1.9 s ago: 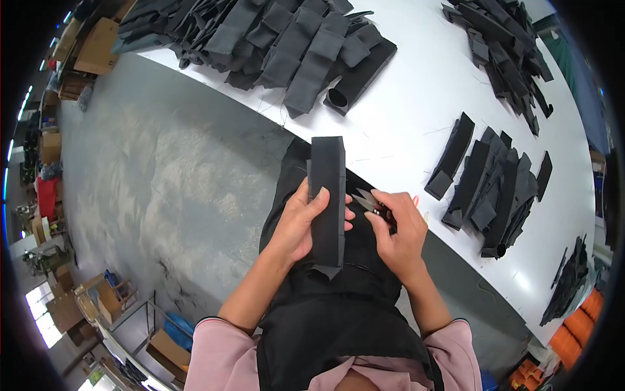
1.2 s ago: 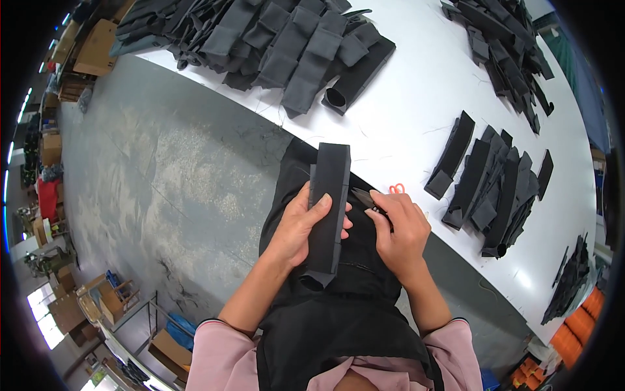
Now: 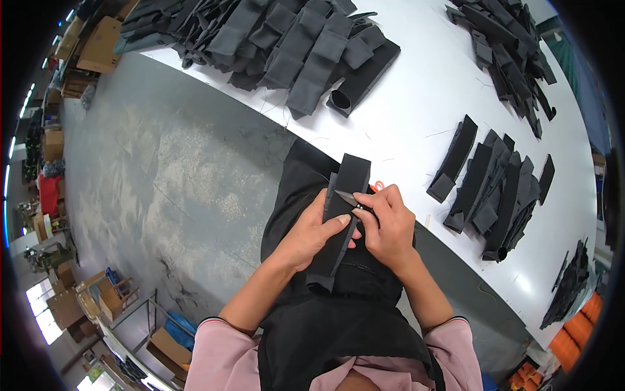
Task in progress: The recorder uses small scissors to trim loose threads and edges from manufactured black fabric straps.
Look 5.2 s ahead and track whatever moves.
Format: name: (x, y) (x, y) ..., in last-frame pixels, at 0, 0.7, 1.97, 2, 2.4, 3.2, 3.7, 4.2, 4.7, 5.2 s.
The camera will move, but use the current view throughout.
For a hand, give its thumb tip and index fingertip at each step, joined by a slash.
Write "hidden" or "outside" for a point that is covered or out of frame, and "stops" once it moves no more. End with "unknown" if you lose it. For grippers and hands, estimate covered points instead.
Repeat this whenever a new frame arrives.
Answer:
black fabric strap with grey backing: (339, 221) (331, 222) (344, 187) (349, 190) (341, 223) (334, 225) (334, 223) (338, 209) stops
small thread scissors with orange cord: (357, 204) (393, 185) (393, 184) (389, 178) (383, 174) (368, 207) (355, 208) (371, 200) (362, 216) (360, 203)
left hand: (349, 215)/(350, 196) (342, 194)/(350, 172) (354, 210)/(354, 175) (357, 211)/(357, 174) (352, 209)/(356, 204) (348, 213)/(348, 206) (349, 217)/(345, 205) (346, 210)/(350, 198) (335, 213)/(337, 210) (344, 218)/(344, 215)
right hand: (360, 211)/(361, 197) (382, 190)/(387, 177) (377, 183)/(381, 176) (373, 179)/(374, 174) (370, 175)/(377, 166) (371, 216)/(374, 203) (360, 213)/(362, 199) (353, 205)/(359, 200) (348, 219)/(350, 209) (349, 202)/(342, 192)

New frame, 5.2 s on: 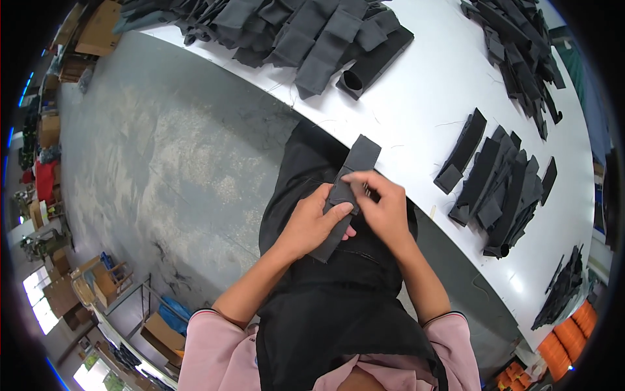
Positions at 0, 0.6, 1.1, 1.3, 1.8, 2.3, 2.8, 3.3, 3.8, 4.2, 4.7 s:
black fabric strap with grey backing: (344, 198) (343, 213) (345, 213) (346, 217) (347, 219) (350, 201) (350, 186) (345, 185) (343, 185) (348, 191) (352, 191)
small thread scissors with orange cord: (367, 190) (361, 207) (360, 212) (363, 215) (365, 217) (372, 209) (367, 209) (386, 195) (386, 182) (390, 186) (363, 175)
left hand: (350, 204)/(349, 201) (348, 220)/(347, 222) (349, 219)/(346, 224) (351, 222)/(348, 227) (354, 226)/(350, 230) (353, 212)/(354, 212) (340, 179)/(353, 182) (343, 183)/(351, 183) (344, 186)/(346, 177) (347, 191)/(352, 186) (350, 199)/(350, 182)
right hand: (356, 188)/(349, 177) (371, 211)/(367, 196) (381, 217)/(373, 206) (377, 218)/(371, 206) (373, 224)/(370, 209) (370, 216)/(373, 201) (370, 217)/(373, 202) (383, 202)/(389, 186) (382, 189)/(391, 173) (388, 192)/(395, 177) (376, 191)/(374, 169)

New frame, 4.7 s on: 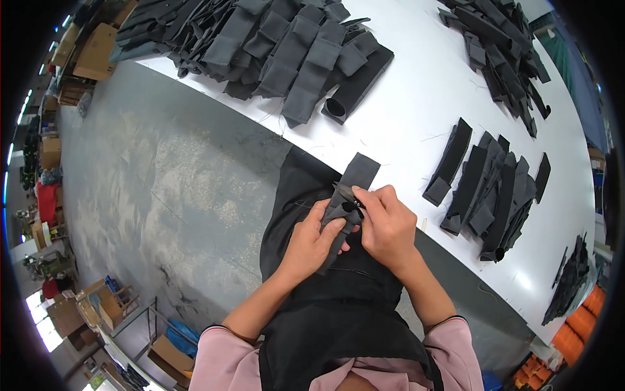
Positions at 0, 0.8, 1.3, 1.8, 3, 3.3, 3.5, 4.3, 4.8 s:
black fabric strap with grey backing: (343, 212) (335, 203) (303, 171) (303, 174) (287, 172) (290, 168) (285, 174) (271, 165) (285, 160)
small thread scissors with orange cord: (352, 196) (360, 179) (342, 241) (338, 239) (324, 244) (325, 240) (333, 238) (324, 244) (339, 239)
left hand: (342, 219)/(341, 203) (333, 200)/(341, 191) (293, 164)/(307, 162) (293, 165)/(307, 163) (272, 168)/(288, 160) (276, 163)/(292, 159) (272, 168)/(288, 162) (260, 160)/(280, 160) (275, 156)/(289, 151)
right hand: (365, 211)/(361, 191) (364, 186)/(363, 170) (349, 247)/(344, 232) (348, 247)/(342, 233) (332, 249)/(328, 237) (333, 245)/(329, 233) (339, 246)/(336, 229) (327, 235)/(315, 237) (331, 245)/(327, 241)

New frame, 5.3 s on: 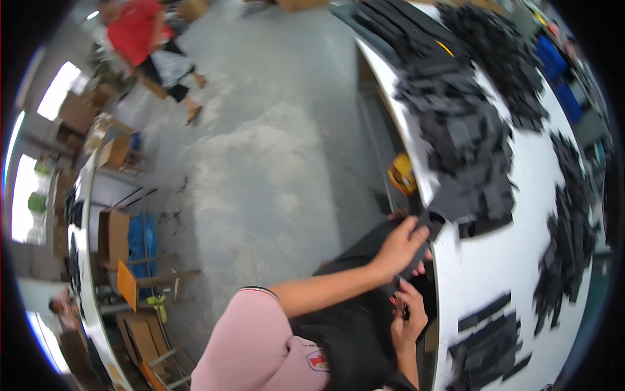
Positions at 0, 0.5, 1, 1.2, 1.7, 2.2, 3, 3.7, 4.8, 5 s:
black fabric strap with grey backing: (420, 239) (415, 237) (417, 237) (414, 236) (416, 242) (423, 249) (422, 249) (423, 255) (413, 263) (414, 279)
small thread scissors with orange cord: (403, 310) (417, 288) (415, 284) (413, 281) (411, 286) (413, 286) (416, 296) (415, 295) (424, 292) (426, 287)
left hand: (426, 228)/(427, 231) (420, 224)/(417, 233) (422, 225)/(420, 234) (418, 223)/(416, 233) (419, 230)/(419, 238) (428, 240)/(427, 243) (426, 239)/(424, 239) (427, 246)/(426, 246) (418, 253)/(418, 262) (411, 286)/(417, 259)
right hand: (400, 302)/(399, 294) (414, 294)/(427, 284) (412, 290)/(422, 281) (410, 284)/(421, 277) (408, 294)/(419, 285) (407, 292)/(413, 285) (414, 301)/(426, 292) (413, 301)/(423, 294) (416, 297)/(430, 285) (423, 289)/(435, 269)

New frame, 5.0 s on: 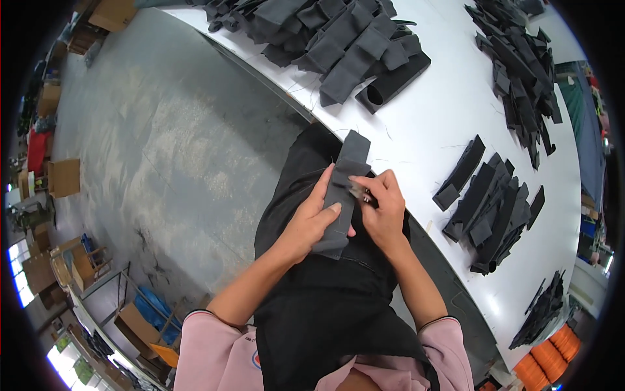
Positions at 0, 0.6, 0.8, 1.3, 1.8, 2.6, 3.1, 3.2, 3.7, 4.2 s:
black fabric strap with grey backing: (342, 194) (351, 223) (330, 232) (336, 212) (336, 215) (330, 216) (346, 201) (349, 207) (343, 206) (340, 204)
small thread scissors with orange cord: (363, 194) (358, 160) (375, 182) (374, 214) (377, 213) (368, 206) (382, 214) (380, 207) (380, 214) (385, 227)
left hand: (341, 205)/(334, 168) (363, 238)/(341, 222) (344, 216)/(340, 212) (342, 209)/(337, 206) (340, 213)/(339, 208) (337, 194)/(322, 207) (331, 177)/(332, 161) (353, 215)/(352, 195) (347, 206)/(339, 210) (343, 195)/(327, 211)
right hand: (364, 197)/(358, 169) (345, 166)/(340, 172) (352, 188)/(347, 186) (370, 219)/(377, 205) (374, 218)/(379, 205) (360, 219)/(368, 205) (358, 216)/(362, 220) (360, 213)/(364, 220) (375, 220)/(385, 206) (367, 231)/(377, 210)

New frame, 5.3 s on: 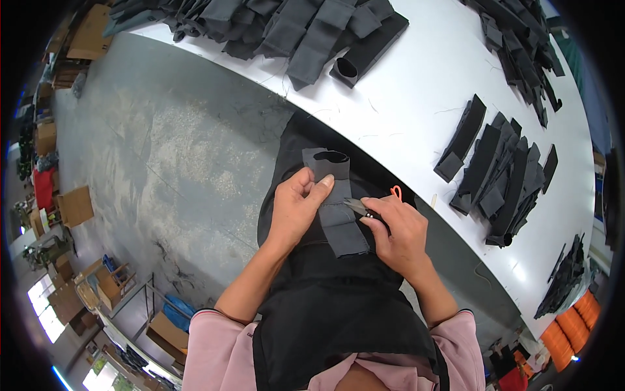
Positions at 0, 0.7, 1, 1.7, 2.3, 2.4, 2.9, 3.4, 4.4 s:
black fabric strap with grey backing: (335, 202) (336, 202) (338, 205) (340, 207) (329, 188) (328, 186) (330, 182) (331, 179) (453, 118)
small thread scissors with orange cord: (363, 210) (369, 213) (354, 214) (369, 212) (387, 237) (384, 234) (379, 231) (354, 203) (437, 187)
left hand: (327, 178)/(320, 193) (332, 177)/(322, 192) (332, 183)/(332, 186) (336, 187)/(333, 190) (320, 166)/(320, 153) (320, 163)/(319, 150) (323, 169)/(328, 174) (333, 180)/(346, 186) (365, 54)/(388, 39)
right hand: (369, 219)/(369, 202) (371, 217)/(373, 201) (365, 219)/(361, 203) (363, 221)/(364, 207) (383, 247)/(386, 228) (382, 245)/(383, 227) (380, 236)/(375, 223) (353, 212)/(345, 196) (439, 142)/(468, 128)

